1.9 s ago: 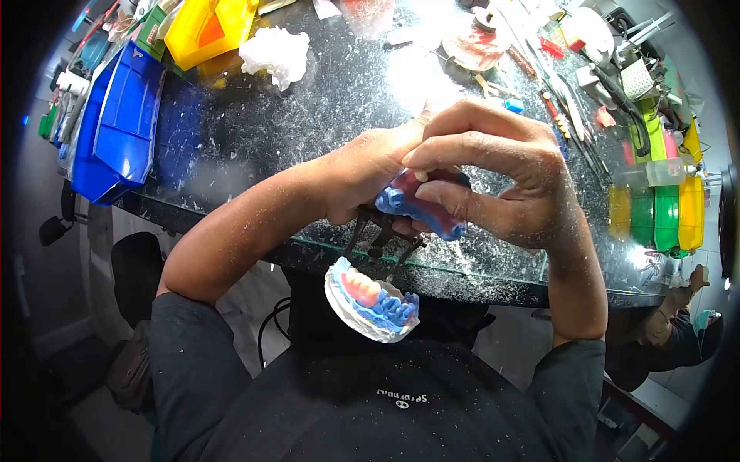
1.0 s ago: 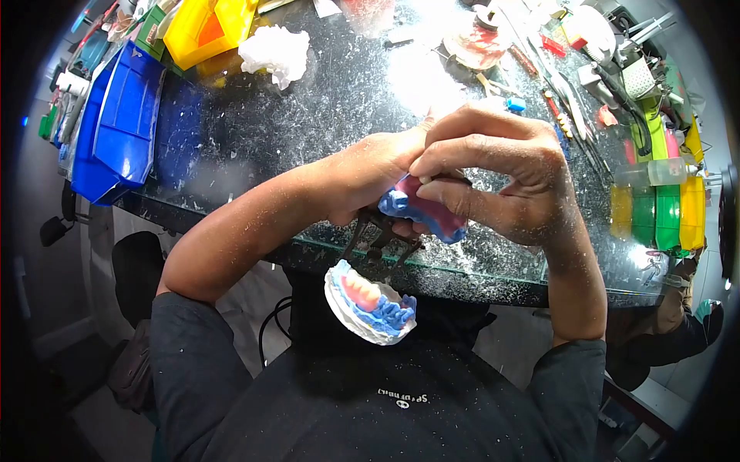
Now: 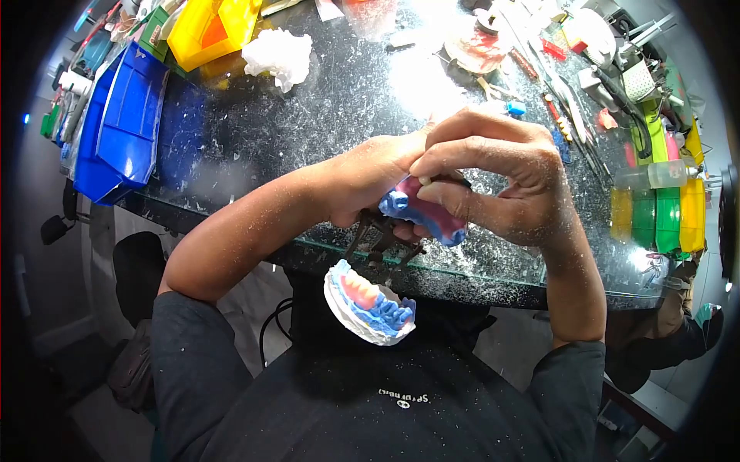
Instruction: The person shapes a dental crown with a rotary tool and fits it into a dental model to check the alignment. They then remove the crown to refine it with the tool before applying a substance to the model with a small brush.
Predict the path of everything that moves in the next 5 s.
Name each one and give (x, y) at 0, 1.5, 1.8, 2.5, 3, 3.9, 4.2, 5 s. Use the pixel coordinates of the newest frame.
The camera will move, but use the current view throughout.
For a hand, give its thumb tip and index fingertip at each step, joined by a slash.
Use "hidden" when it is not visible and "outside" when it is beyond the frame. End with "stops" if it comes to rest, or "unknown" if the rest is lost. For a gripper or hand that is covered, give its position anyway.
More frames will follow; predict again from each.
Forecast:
dental model on hinged articulator: (391, 252) (388, 160) (384, 169) (378, 181) (357, 102) (333, 83) (332, 77) (337, 71)
small ivory dental crown: (424, 180) (387, 135) (379, 164) (372, 186) hidden hidden hidden hidden
left hand: (450, 175)/(455, 193) (349, 33)/(421, 118) (390, 71)/(410, 137) (407, 111)/(413, 151) (268, 22)/(337, 76) (256, 55)/(310, 56) (231, 64)/(280, 47) (578, 190)/(583, 189)
right hand: (433, 197)/(423, 172) (421, 219)/(434, 196) (411, 224)/(424, 200) (403, 227)/(415, 208) (446, 149)/(449, 120) (516, 66)/(515, 60) (611, 126)/(608, 120) (589, 190)/(595, 171)

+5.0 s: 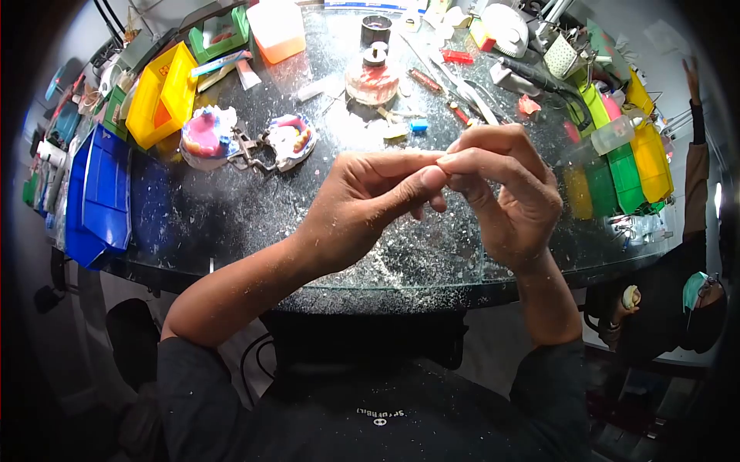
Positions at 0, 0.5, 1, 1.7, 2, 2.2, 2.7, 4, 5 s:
small ivory dental crown: hidden (409, 141) (386, 139) hidden hidden hidden hidden (391, 162) (389, 161)
black rotary handpiece: (539, 79) (539, 79) (519, 49) (453, 162) stops
left hand: (435, 182)/(457, 179) (400, 151)/(406, 141) (384, 148)/(379, 132) (385, 163)/(386, 145) (386, 165)/(387, 146) (387, 167)/(388, 148) (388, 166)/(386, 151) (387, 167)/(385, 146) (387, 164)/(383, 144)
right hand: (451, 178)/(449, 159) (478, 91)/(474, 62) (510, 40)/(509, 22) (394, 183)/(439, 155) (391, 187)/(432, 155) (391, 188)/(429, 156) (392, 187)/(433, 159) stops

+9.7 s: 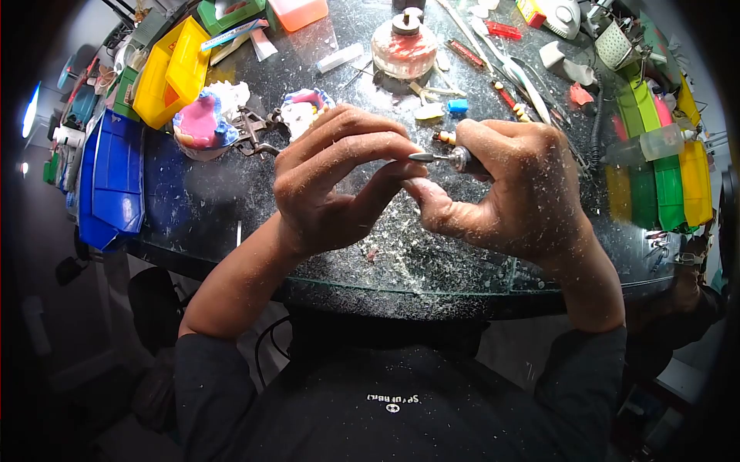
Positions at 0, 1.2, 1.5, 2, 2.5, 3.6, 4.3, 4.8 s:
small ivory dental crown: hidden (421, 169) (421, 165) (418, 162) (418, 165) (420, 168) (416, 136) (412, 128)
black rotary handpiece: (491, 162) (496, 164) (499, 160) (501, 157) (497, 159) (498, 163) (613, 44) (585, 71)
left hand: (415, 171)/(414, 147) (418, 170)/(417, 148) (418, 170)/(417, 145) (416, 168)/(411, 144) (416, 168)/(411, 146) (418, 171)/(418, 145) (408, 142)/(408, 134) (409, 144)/(411, 140)
right hand: (422, 193)/(479, 164) (419, 194)/(488, 164) (422, 192)/(492, 163) (420, 193)/(489, 163) (419, 195)/(488, 165) (427, 193)/(489, 166) (600, 28)/(599, 45) (553, 50)/(550, 38)

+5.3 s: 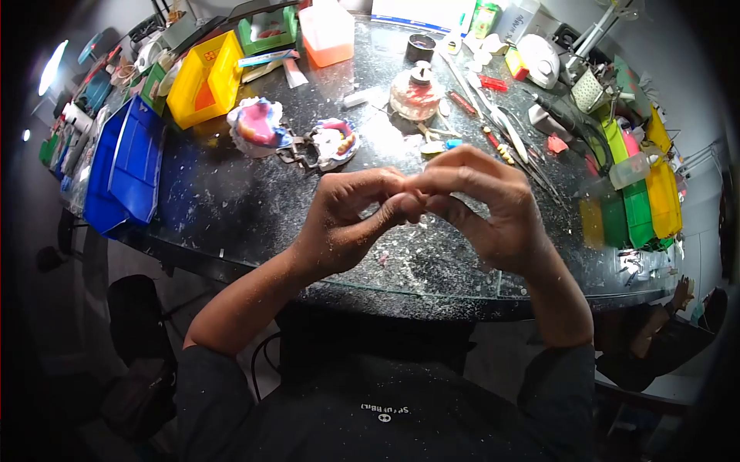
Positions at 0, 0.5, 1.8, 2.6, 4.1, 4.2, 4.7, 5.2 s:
dental model on hinged articulator: (294, 136) (294, 136) hidden hidden (339, 203) stops
small ivory dental crown: (415, 166) (395, 183) hidden hidden (344, 233) (342, 234) (340, 237) (339, 240)
left hand: (413, 203)/(421, 207) (213, 151)/(215, 124) (414, 63)/(399, 19) (411, 66)/(394, 24) (287, 229)/(324, 166) (288, 231)/(323, 167) (292, 239)/(325, 166) (295, 245)/(324, 161)
right hand: (429, 208)/(410, 178) (396, 191)/(391, 162) (536, 220)/(543, 207) (534, 220)/(541, 208) (341, 252)/(344, 224) (339, 255)/(342, 224) (337, 255)/(336, 225) (339, 258)/(338, 232)

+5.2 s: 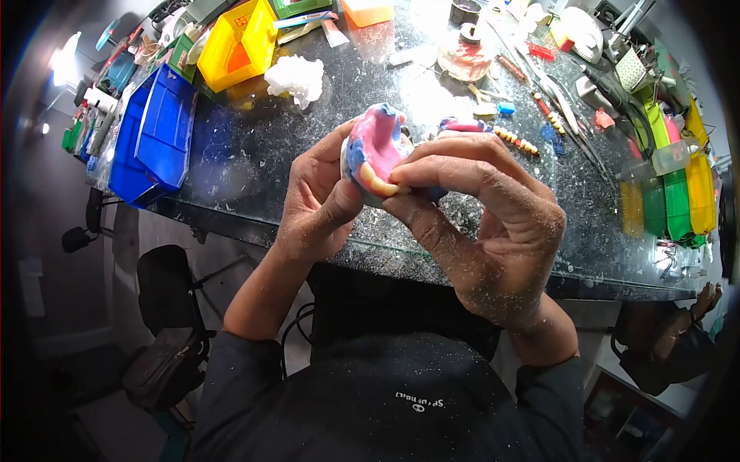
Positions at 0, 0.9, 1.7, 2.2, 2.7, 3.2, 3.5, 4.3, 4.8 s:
dental model on hinged articulator: (395, 157) (399, 127) (426, 138) (426, 156) (423, 160) (421, 161) (417, 159) (399, 142) (387, 129)
small ivory dental crown: (402, 188) hidden hidden (433, 144) (431, 159) (438, 158) (443, 145) hidden hidden
left hand: (350, 192)/(378, 108) (297, 61)/(376, 53) (397, 32)/(454, 90) (419, 70)/(448, 128) (421, 78)/(448, 129) (432, 80)/(434, 138) (432, 98)/(428, 121) (404, 84)/(423, 72) (385, 77)/(398, 69)
right hand: (400, 210)/(403, 177) (544, 133)/(555, 119) (460, 189)/(476, 165) (453, 196)/(470, 170) (453, 196)/(468, 172) (450, 195)/(464, 166) (451, 187)/(457, 163) (459, 180)/(471, 162) (569, 113)/(569, 105)

